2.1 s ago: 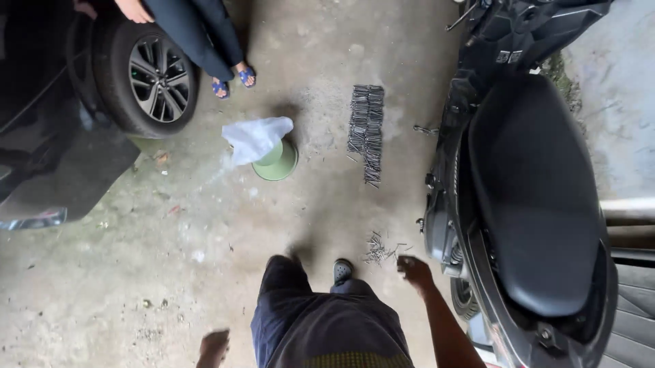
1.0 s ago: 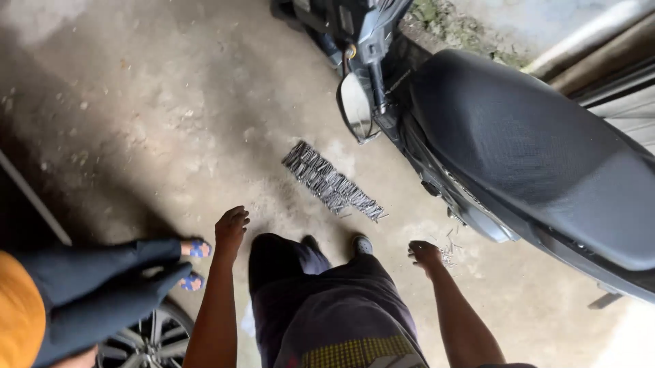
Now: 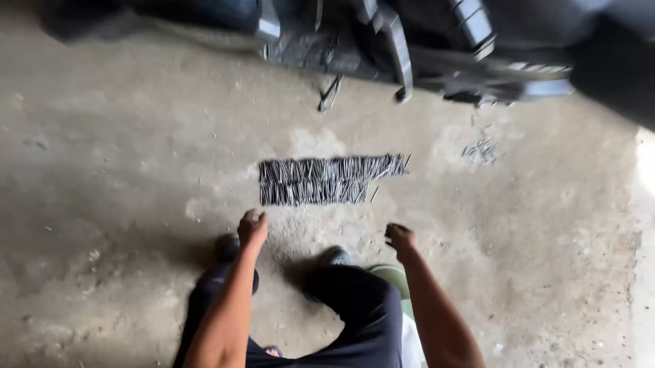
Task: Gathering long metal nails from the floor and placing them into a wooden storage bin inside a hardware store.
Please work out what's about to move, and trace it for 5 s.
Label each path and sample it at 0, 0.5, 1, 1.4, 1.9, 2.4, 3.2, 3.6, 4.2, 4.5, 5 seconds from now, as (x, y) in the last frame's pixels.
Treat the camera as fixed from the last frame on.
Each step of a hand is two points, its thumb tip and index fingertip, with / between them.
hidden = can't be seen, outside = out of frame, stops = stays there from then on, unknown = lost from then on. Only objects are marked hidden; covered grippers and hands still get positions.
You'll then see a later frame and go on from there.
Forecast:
large bundle of long nails: (351, 191) (351, 191) (351, 191) (345, 185) (337, 186) (337, 187) (332, 188) (332, 189) (337, 194) stops
left hand: (264, 210)/(258, 209) (279, 184)/(261, 182) (280, 183)/(261, 178) (280, 183)/(266, 180) (281, 185)/(265, 180) (310, 184)/(305, 174) (319, 195)/(322, 187) (320, 195)/(320, 193) (320, 189)/(322, 186) (324, 186)/(325, 188) (326, 187)/(327, 190)
right hand: (388, 223)/(390, 223) (377, 189)/(384, 190) (363, 181)/(366, 182) (360, 180)/(364, 182) (337, 185)/(345, 186) (329, 187)/(350, 184) (324, 186)/(339, 186) (323, 184)/(339, 185) (340, 190)/(343, 190) stops

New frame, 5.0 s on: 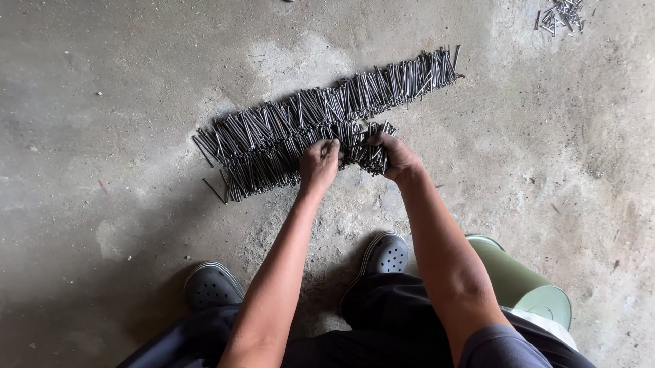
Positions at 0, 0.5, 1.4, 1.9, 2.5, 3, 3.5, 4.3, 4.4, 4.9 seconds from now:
large bundle of long nails: (372, 148) (371, 151) (349, 145) (318, 141) (328, 135) (337, 118) (313, 115) (266, 130) (268, 128) (263, 132)
left hand: (336, 141)/(339, 148) (348, 150)/(356, 115) (329, 112)/(338, 121) (310, 118)/(316, 117) (330, 114)/(324, 111) (378, 124)/(345, 81) (358, 118)/(335, 89) (284, 125)/(277, 108) (285, 126)/(279, 109) (282, 130)/(275, 113)
right hand: (371, 142)/(367, 137) (369, 149)/(360, 141) (331, 137)/(344, 141) (322, 105)/(335, 112) (359, 101)/(351, 80) (365, 89)/(342, 63) (346, 90)/(320, 70) (379, 145)/(393, 131) (378, 141)/(388, 128) (372, 142)/(384, 127)

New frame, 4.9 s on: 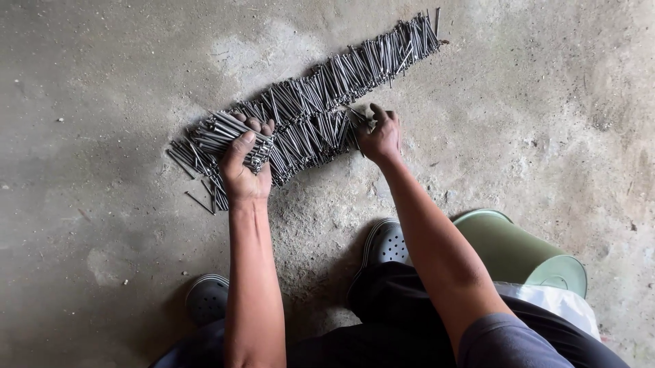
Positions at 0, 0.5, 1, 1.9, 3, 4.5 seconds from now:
large bundle of long nails: (233, 139) (239, 139) (227, 139) (253, 139) (243, 145) (261, 149)
bundle of long nails: (330, 134) (330, 134) (314, 135) (314, 137) (308, 138) (337, 141)
left hand: (251, 135)/(241, 117) (258, 137)/(248, 120) (249, 138)/(238, 122) (280, 139)/(267, 126) (270, 142)/(258, 137) (285, 144)/(274, 138)
right hand: (358, 128)/(369, 109) (342, 124)/(345, 122) (299, 138)/(339, 123) (300, 144)/(324, 137) (294, 151)/(317, 136) (330, 150)/(323, 135)

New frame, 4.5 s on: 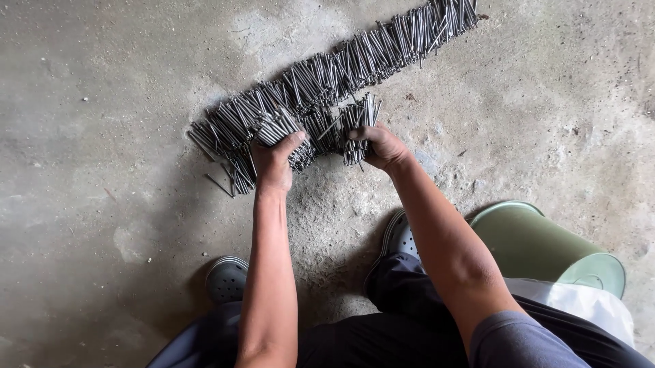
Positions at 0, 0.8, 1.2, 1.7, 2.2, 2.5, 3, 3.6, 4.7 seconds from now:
large bundle of long nails: (280, 136) (314, 111) (325, 106) (336, 98) (329, 92) (336, 67) hidden hidden hidden
bundle of long nails: (358, 129) (356, 117) (352, 122) (354, 122) (335, 126) (343, 105) outside hidden hidden
left hand: (306, 131)/(294, 124) (338, 121)/(327, 101) (349, 114)/(335, 94) (362, 110)/(355, 83) (357, 108)/(350, 80) (360, 95)/(354, 62) unknown
right hand: (351, 138)/(344, 122) (335, 126)/(335, 108) (345, 132)/(343, 117) (347, 129)/(349, 116) (337, 129)/(334, 117) (338, 122)/(339, 107) outside unknown

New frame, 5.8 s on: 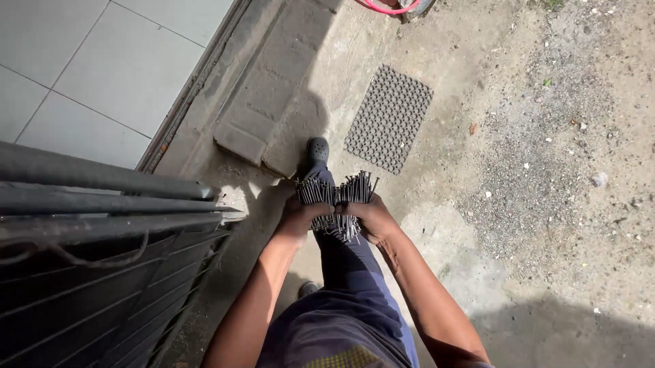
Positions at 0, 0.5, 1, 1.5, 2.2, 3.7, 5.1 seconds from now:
large bundle of long nails: (315, 198) outside outside outside outside outside outside
bundle of long nails: (353, 202) outside outside outside outside outside outside
left hand: (342, 202)/(326, 187) outside outside outside outside outside outside
right hand: (337, 206)/(342, 196) outside outside outside outside outside outside

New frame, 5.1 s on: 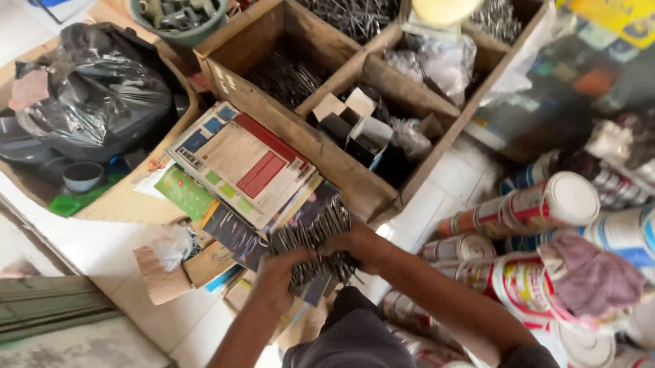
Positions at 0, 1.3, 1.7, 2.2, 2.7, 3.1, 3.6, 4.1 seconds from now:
large bundle of long nails: (293, 248) (265, 63) (268, 53) (254, 61) (248, 53) stops
bundle of long nails: (335, 235) (289, 53) (290, 59) (291, 74) (291, 77) (293, 68) (285, 49) (284, 45)
left hand: (289, 272)/(309, 248) (284, 58)/(262, 78) (283, 50)/(260, 65) (272, 51)/(267, 62) (264, 46)/(256, 50) (266, 48)/(257, 49) (261, 49)/(259, 53) (266, 46)/(261, 48)
right hand: (321, 246)/(319, 237) (291, 76)/(289, 81) (286, 79)/(286, 85) (278, 105)/(280, 108) (281, 110)/(285, 112) (287, 87)/(287, 90) (273, 80)/(271, 84) (310, 126)/(316, 129)

